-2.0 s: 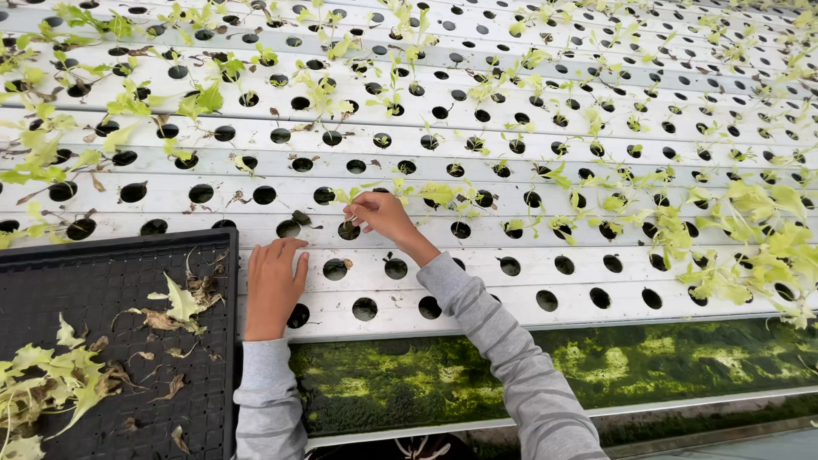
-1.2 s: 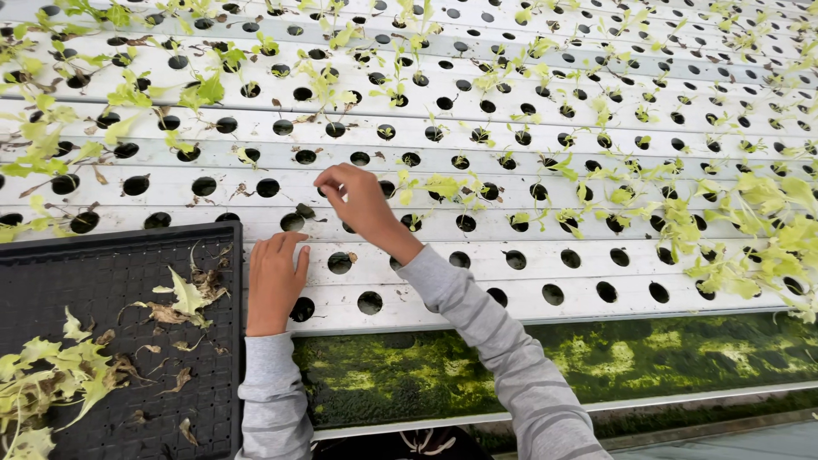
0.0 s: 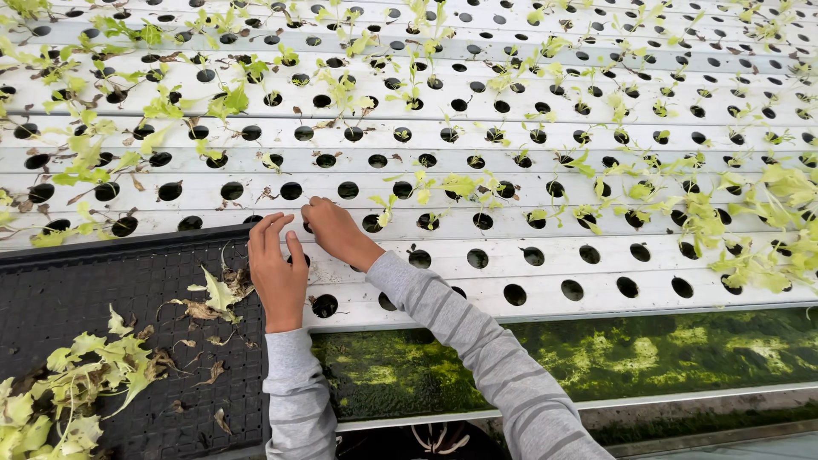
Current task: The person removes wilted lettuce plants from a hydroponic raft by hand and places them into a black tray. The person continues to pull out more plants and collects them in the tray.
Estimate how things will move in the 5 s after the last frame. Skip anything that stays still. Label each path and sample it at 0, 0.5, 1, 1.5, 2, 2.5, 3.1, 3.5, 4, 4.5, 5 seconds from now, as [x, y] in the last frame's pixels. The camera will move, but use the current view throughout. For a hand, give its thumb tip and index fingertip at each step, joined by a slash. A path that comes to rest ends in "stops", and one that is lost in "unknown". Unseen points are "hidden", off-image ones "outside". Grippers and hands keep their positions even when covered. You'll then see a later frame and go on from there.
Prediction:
lettuce seedling with a broad pale leaf: [345, 100] [345, 100] [345, 100] [345, 100] [345, 100] [345, 100] [345, 100] [346, 101] [346, 85] [364, 221] [419, 259]
left hand: [285, 232]/[291, 218] [283, 233]/[291, 219] [283, 234]/[290, 222] [282, 235]/[285, 228] [284, 234]/[287, 228] [281, 231]/[285, 219] [273, 231]/[277, 220] [269, 231]/[275, 221] [273, 228]/[279, 216] [368, 243]/[359, 223] [415, 270]/[416, 259]
right hand: [314, 224]/[313, 225] [323, 235]/[326, 240] [324, 233]/[331, 242] [320, 221]/[303, 225] [294, 186]/[294, 170] [265, 152]/[268, 153] [338, 129]/[344, 121] [338, 127]/[345, 130] [332, 97]/[335, 95] [357, 234]/[361, 226] [418, 270]/[426, 272]

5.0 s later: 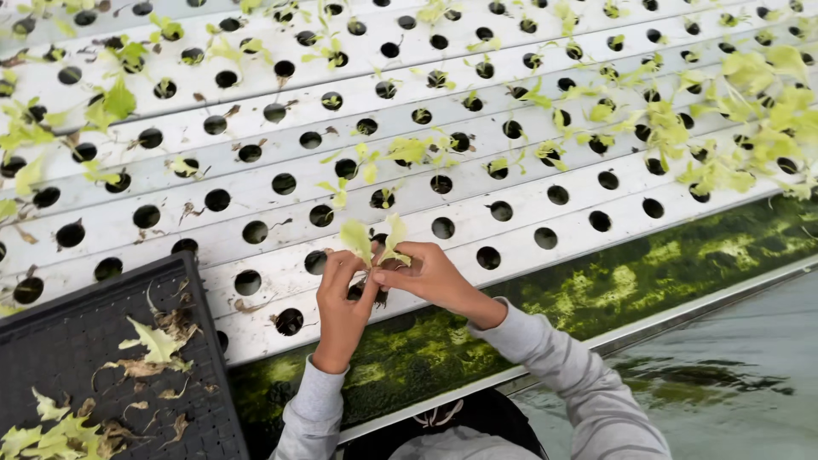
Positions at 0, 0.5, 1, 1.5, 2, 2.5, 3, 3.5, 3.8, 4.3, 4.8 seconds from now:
lettuce seedling with a broad pale leaf: [374, 256] [378, 250] [377, 258] [378, 264] [359, 262] [365, 262] [370, 262] [363, 262] [364, 261] [357, 261] [356, 261]
left hand: [373, 270]/[371, 258] [385, 271]/[382, 259] [383, 273]/[377, 274] [409, 261]/[388, 305] [373, 259]/[365, 265] [379, 264]/[371, 265] [382, 267]/[377, 265] [372, 262]/[369, 263] [377, 263]/[379, 259] [374, 266]/[381, 248] [370, 268]/[375, 249]
right hand: [374, 275]/[383, 273] [398, 264]/[389, 254] [396, 268]/[386, 250] [398, 266]/[393, 240] [384, 273]/[388, 260] [388, 266]/[390, 262] [389, 266]/[394, 258] [391, 264]/[390, 255] [397, 260]/[391, 258] [407, 250]/[393, 253] [406, 246]/[399, 244]

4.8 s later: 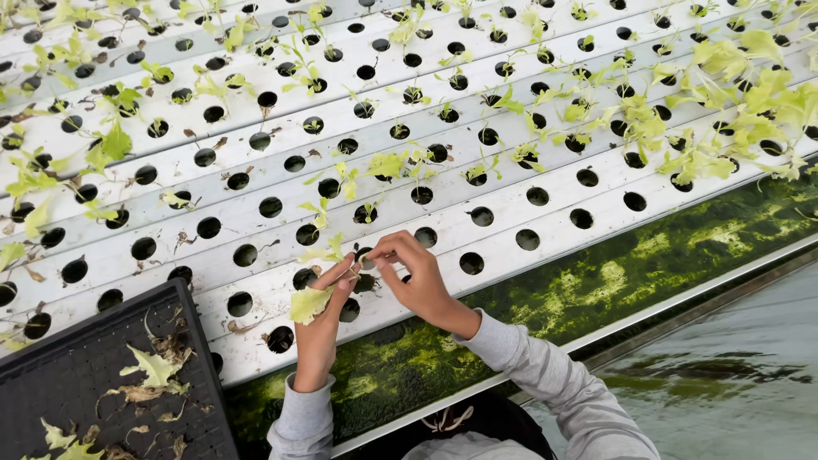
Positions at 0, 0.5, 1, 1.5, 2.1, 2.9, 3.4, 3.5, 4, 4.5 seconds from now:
lettuce seedling with a broad pale leaf: [332, 276] [339, 279] [338, 279] [335, 281] [327, 281] [336, 283] [342, 285] [342, 286] [334, 283] [314, 282]
left hand: [344, 281]/[349, 263] [354, 282]/[360, 264] [351, 283]/[356, 267] [352, 284]/[349, 265] [347, 283]/[348, 266] [357, 284]/[360, 269] [362, 288]/[369, 273] [362, 288]/[368, 272] [356, 284]/[358, 266] [332, 281]/[327, 260]
right hand: [379, 258]/[371, 256] [369, 272]/[370, 265] [371, 273]/[359, 269] [365, 279]/[356, 275] [368, 274]/[356, 273] [366, 277]/[360, 274] [374, 274]/[365, 275] stops

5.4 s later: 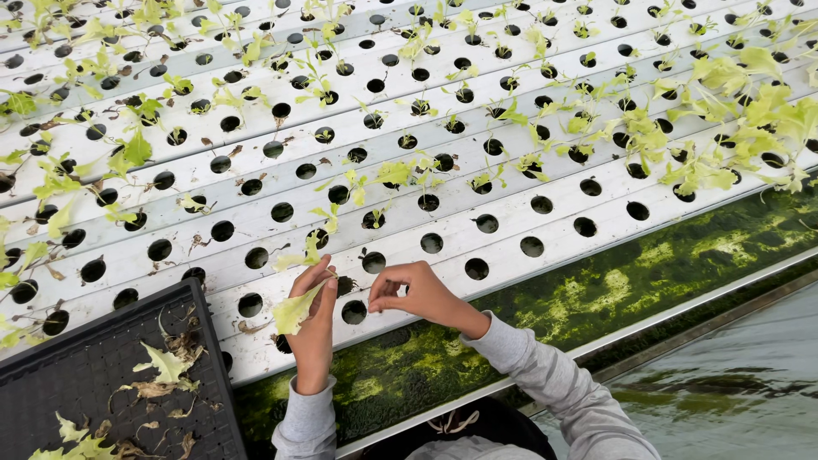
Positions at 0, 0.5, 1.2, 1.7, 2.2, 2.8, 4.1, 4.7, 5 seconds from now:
lettuce seedling with a broad pale leaf: [316, 281] [320, 278] [316, 282] [319, 280] [302, 283] [270, 342] [138, 204] [264, 148] [265, 144]
left hand: [332, 280]/[327, 261] [333, 280]/[329, 263] [331, 282]/[329, 263] [334, 281]/[330, 262] [331, 285]/[330, 259] [332, 286]/[340, 269] [258, 311]/[264, 298] [256, 244]/[261, 235] [253, 251]/[262, 241]
right hand: [365, 309]/[368, 301] [388, 356]/[382, 358] [382, 352]/[387, 349] [380, 352]/[396, 339] [367, 317]/[384, 317] [347, 290]/[346, 280] [302, 122]/[298, 119] [305, 151]/[297, 148] [297, 152]/[290, 152]

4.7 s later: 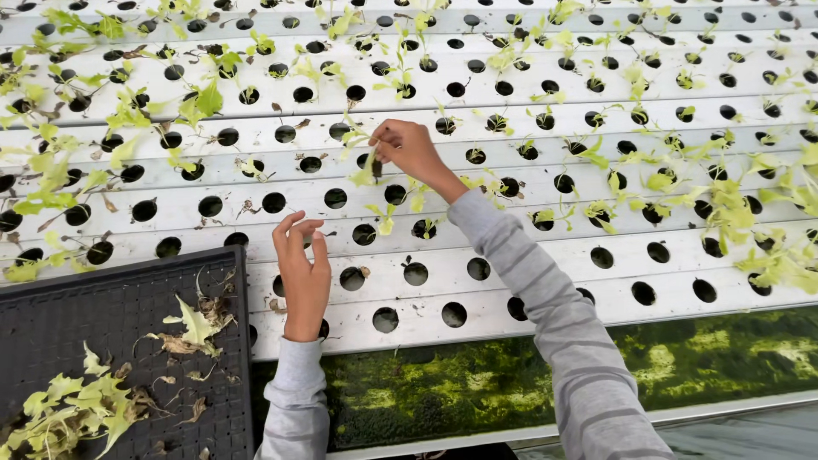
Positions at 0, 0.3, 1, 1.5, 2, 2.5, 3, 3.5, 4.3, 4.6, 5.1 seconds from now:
lettuce seedling with a broad pale leaf: [367, 153] [354, 149] [355, 148] [355, 148] [351, 148] [347, 153] stops
left hand: [315, 234]/[321, 226] [310, 240]/[320, 231] [300, 245]/[312, 237] [298, 247]/[311, 239] [296, 248]/[311, 240] [295, 249]/[307, 239] [270, 250]/[280, 241] [263, 256]/[251, 232] [253, 261]/[242, 235] [245, 257]/[227, 236] [173, 217]/[164, 202]
right hand: [378, 145]/[371, 140] [368, 142]/[361, 141] [370, 141]/[366, 139] [371, 148]/[367, 145] [371, 151]/[369, 148] [378, 144]/[377, 140] [341, 160]/[339, 155] [287, 250]/[284, 242] [293, 252]/[290, 251] [290, 243]/[290, 236] [278, 189]/[271, 173]

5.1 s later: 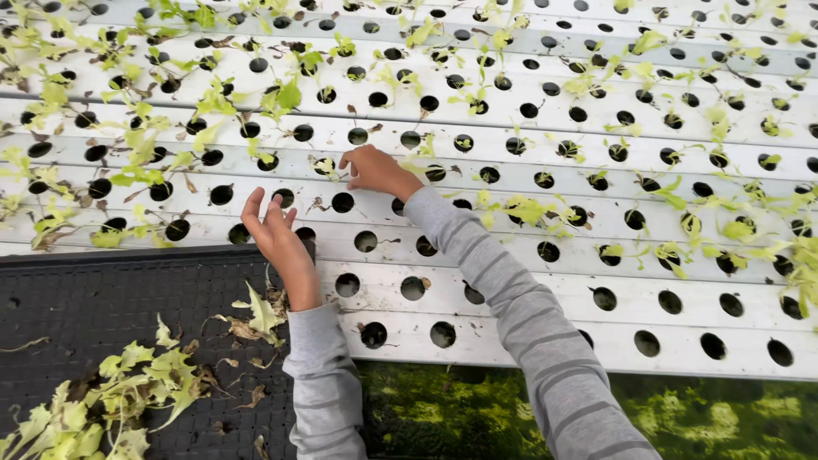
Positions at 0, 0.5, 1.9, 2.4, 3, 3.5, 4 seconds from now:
small wilted lettuce seedling: [325, 166] [319, 154] [439, 259] [492, 293] [484, 288] [527, 300] [525, 296]
left hand: [270, 207]/[260, 192] [248, 213]/[243, 194] [439, 258]/[438, 258] [482, 297]/[482, 295] [474, 294]/[475, 295] [494, 305]/[497, 310] [489, 303]/[492, 304]
right hand: [348, 188]/[344, 172] [322, 152]/[326, 148] [466, 269]/[466, 242] [490, 308]/[489, 294] [502, 301]/[501, 296] [518, 301]/[514, 290] [515, 307]/[507, 294]

